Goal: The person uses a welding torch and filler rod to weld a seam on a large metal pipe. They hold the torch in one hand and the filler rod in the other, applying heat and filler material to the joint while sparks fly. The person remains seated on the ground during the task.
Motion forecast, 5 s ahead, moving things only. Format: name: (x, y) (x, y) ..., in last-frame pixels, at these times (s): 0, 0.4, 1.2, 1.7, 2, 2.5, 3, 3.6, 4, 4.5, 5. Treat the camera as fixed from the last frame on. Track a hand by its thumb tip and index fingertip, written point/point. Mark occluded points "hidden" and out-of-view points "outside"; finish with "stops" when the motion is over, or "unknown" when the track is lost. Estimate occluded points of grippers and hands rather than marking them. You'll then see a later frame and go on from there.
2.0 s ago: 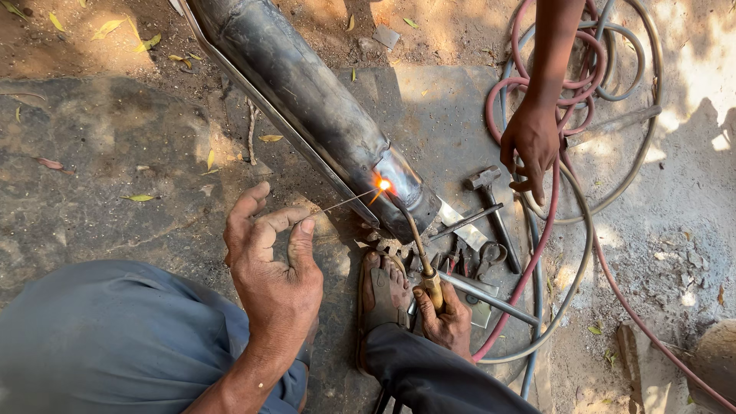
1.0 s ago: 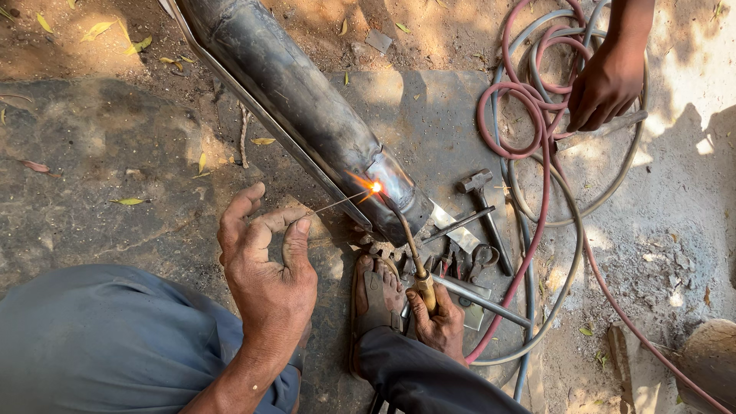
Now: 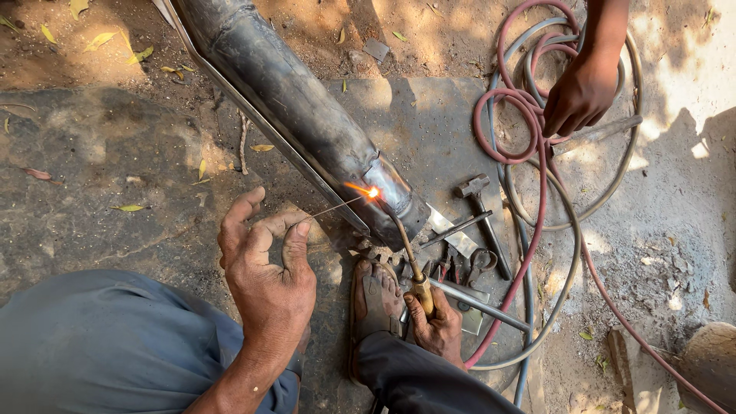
brass gas welding torch: (417, 276) (417, 276) (378, 251) (411, 288) (436, 286) (409, 275) stops
right hand: (408, 298)/(417, 286) (408, 297)/(415, 286) (424, 293)/(427, 285) (409, 308)/(413, 297) (420, 304)/(426, 293) (400, 301)/(407, 292) stops

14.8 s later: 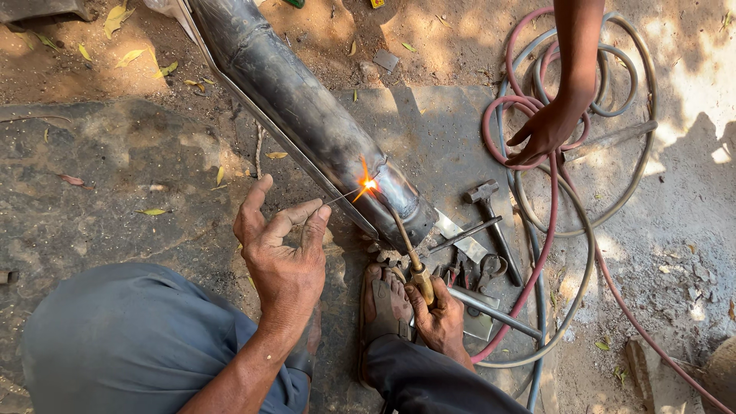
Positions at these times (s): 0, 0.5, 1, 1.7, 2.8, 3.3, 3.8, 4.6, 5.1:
brass gas welding torch: (416, 265) (416, 266) (416, 265) (450, 268) (589, 257) hidden hidden (553, 298) (517, 297)
short thin filler rod: (343, 197) (342, 197) (342, 197) (344, 195) hidden hidden hidden (383, 225) (383, 225)
long copper-coloured filler rod: hidden hidden hidden hidden hidden hidden hidden (593, 42) (372, 162)
left hand: (329, 219)/(321, 210) (329, 215)/(322, 209) (330, 214)/(322, 206) (328, 219)/(321, 211) outside outside outside (470, 147)/(478, 94) (246, 229)/(253, 224)
right hand: (409, 289)/(415, 289) (410, 289)/(416, 289) (410, 290)/(416, 286) (433, 289)/(435, 281) (579, 306)/(592, 290) unknown

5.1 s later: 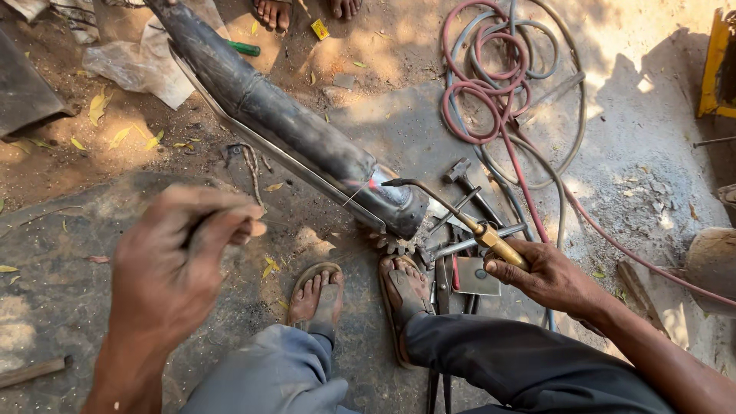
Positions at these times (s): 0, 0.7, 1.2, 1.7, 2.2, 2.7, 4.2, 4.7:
brass gas welding torch: (481, 231) (461, 246) (460, 247) (460, 250) (459, 251) (466, 241) (459, 235) (459, 236)
short thin filler rod: (353, 195) (353, 195) (353, 195) (353, 195) (353, 195) (353, 195) (345, 211) (344, 211)
long copper-coloured filler rod: (323, 134) (171, 279) (183, 273) (184, 273) (186, 272) (187, 272) (200, 266) (200, 269)
left hand: (232, 211)/(237, 208) (213, 269)/(194, 261) (218, 267)/(202, 257) (219, 267)/(204, 256) (219, 268)/(205, 258) (220, 268)/(206, 258) (237, 262)/(235, 254) (237, 264)/(234, 254)
right hand: (489, 267)/(490, 269) (470, 280)/(476, 281) (469, 280)/(475, 282) (470, 282)/(476, 286) (470, 282)/(475, 288) (474, 275)/(479, 278) (465, 270)/(481, 275) (466, 269)/(481, 272)

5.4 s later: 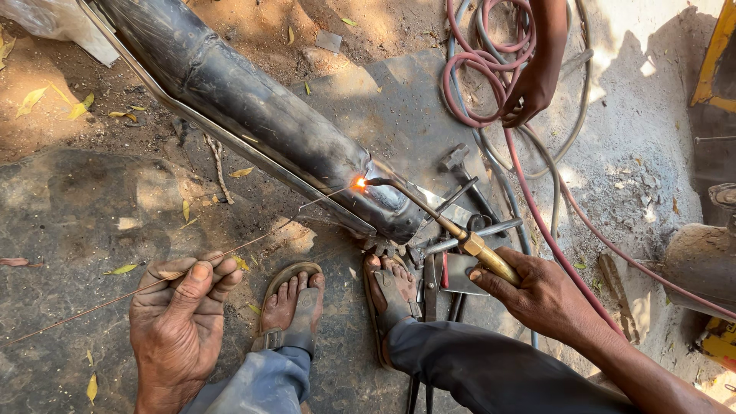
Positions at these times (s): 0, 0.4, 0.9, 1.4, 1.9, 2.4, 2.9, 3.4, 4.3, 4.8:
brass gas welding torch: (463, 236) (464, 237) (462, 237) (463, 236) (485, 226) (470, 230) (472, 224) (466, 225) stops
short thin filler rod: (324, 198) (326, 200) (330, 204) (330, 204) (334, 192) (337, 189) stops
long copper-coloured filler rod: (155, 284) (155, 284) (159, 284) (159, 282) (147, 247) (149, 263) (144, 264) (141, 265) (138, 266) (135, 267)
left hand: (198, 272)/(192, 263) (199, 272)/(192, 264) (201, 275)/(195, 267) (200, 274)/(192, 264) (179, 252)/(175, 247) (196, 257)/(188, 252) (203, 252)/(194, 242) stops
right hand: (471, 278)/(483, 275) (473, 277)/(481, 272) (471, 276)/(482, 276) (471, 275)/(481, 275) (489, 287)/(496, 275) (482, 291)/(487, 277) (484, 264)/(479, 258) (477, 263)/(472, 258) (477, 263)/(473, 257) (474, 264)/(475, 264)

